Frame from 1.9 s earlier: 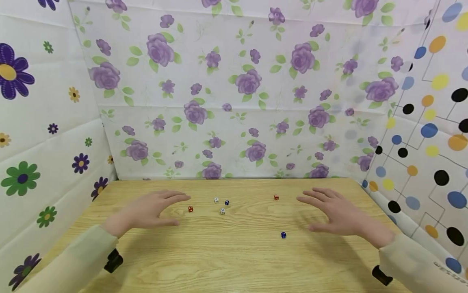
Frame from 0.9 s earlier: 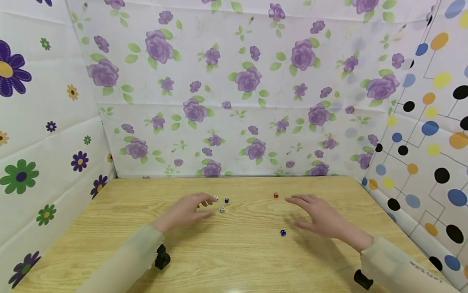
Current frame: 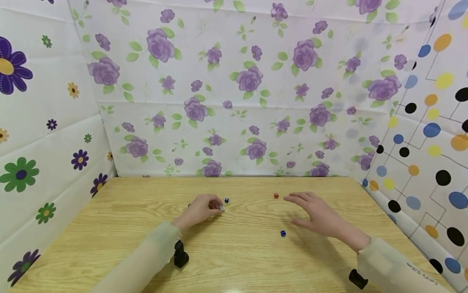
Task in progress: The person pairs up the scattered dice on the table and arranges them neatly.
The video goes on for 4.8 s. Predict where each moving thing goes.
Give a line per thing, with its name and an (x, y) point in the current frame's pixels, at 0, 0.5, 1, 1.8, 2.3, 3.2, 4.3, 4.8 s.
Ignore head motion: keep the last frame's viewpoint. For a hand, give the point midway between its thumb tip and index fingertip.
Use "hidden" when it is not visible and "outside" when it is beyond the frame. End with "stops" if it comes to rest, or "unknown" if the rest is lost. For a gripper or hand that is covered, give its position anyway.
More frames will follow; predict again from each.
white die: (222, 209) (223, 212) (225, 225) (226, 239) (226, 241) (228, 254) stops
left hand: (220, 208) (222, 212) (224, 224) (225, 239) (224, 241) (226, 254) (226, 257) (225, 258)
right hand: (283, 207) (277, 210) (275, 213) (263, 223) (253, 228) (229, 250) (227, 255) (228, 255)

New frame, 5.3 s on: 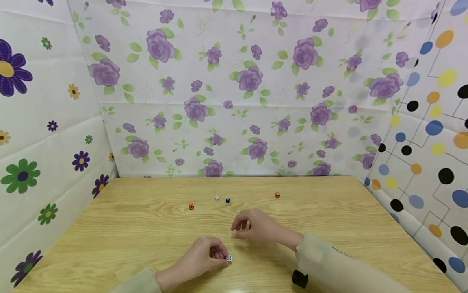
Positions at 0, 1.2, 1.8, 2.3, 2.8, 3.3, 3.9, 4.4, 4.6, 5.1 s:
white die: (217, 198) (217, 198) (217, 197) (217, 200) (220, 204) (226, 214) (235, 228) (239, 240) (239, 245) (240, 253)
right hand: (231, 231) (216, 193) (215, 197) (215, 199) (218, 203) (224, 214) (233, 228) (237, 240) (237, 245) (238, 253)

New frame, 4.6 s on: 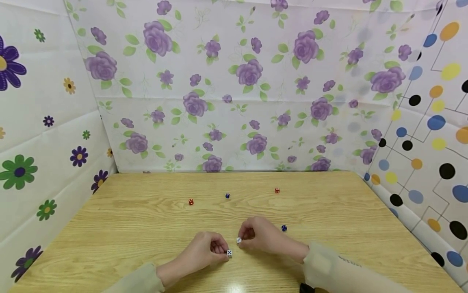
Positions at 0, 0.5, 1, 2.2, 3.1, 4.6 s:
white die: (238, 241) (239, 249) (239, 250) stops
right hand: (237, 240) (237, 248) (237, 250) stops

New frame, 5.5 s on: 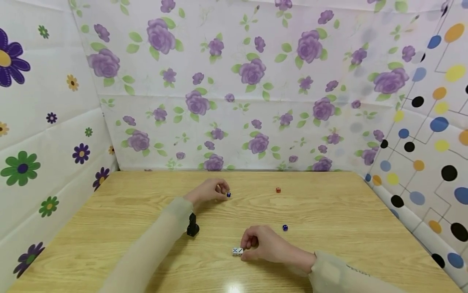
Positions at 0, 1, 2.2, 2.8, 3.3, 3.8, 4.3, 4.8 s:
blue die: (228, 195) (229, 201) (232, 229) (233, 237) stops
left hand: (226, 193) (226, 200) (229, 228) (230, 235) stops
right hand: (239, 251) (239, 251) (238, 251) (238, 251) (238, 251) (238, 251) (239, 249) (250, 235)

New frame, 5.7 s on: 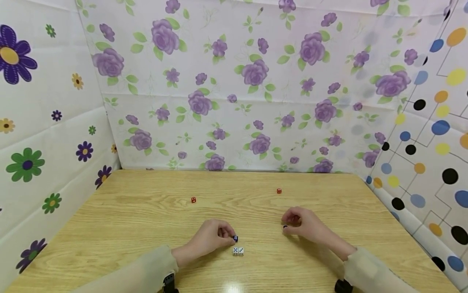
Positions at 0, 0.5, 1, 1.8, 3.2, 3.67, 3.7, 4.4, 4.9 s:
blue die: (285, 227) (285, 228) (283, 228) (260, 232) (241, 238) stops
right hand: (279, 224) (282, 226) (279, 226) (257, 231) (238, 238) stops

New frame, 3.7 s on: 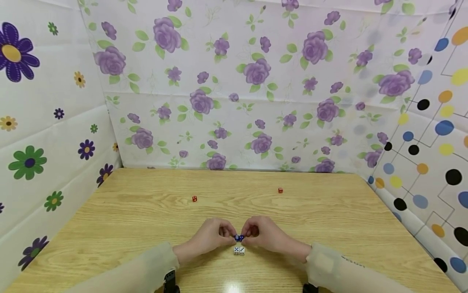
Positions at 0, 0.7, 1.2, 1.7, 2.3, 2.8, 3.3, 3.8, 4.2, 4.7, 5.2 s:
red die: (195, 199) (195, 199) (195, 199) (195, 199) (195, 199) (195, 199) (194, 199) (194, 199) (196, 198) (199, 199) (212, 205)
left hand: (234, 237) (234, 237) (234, 238) (234, 238) (224, 237) (197, 195) (193, 198) (192, 198) (193, 198) (197, 199) (210, 205)

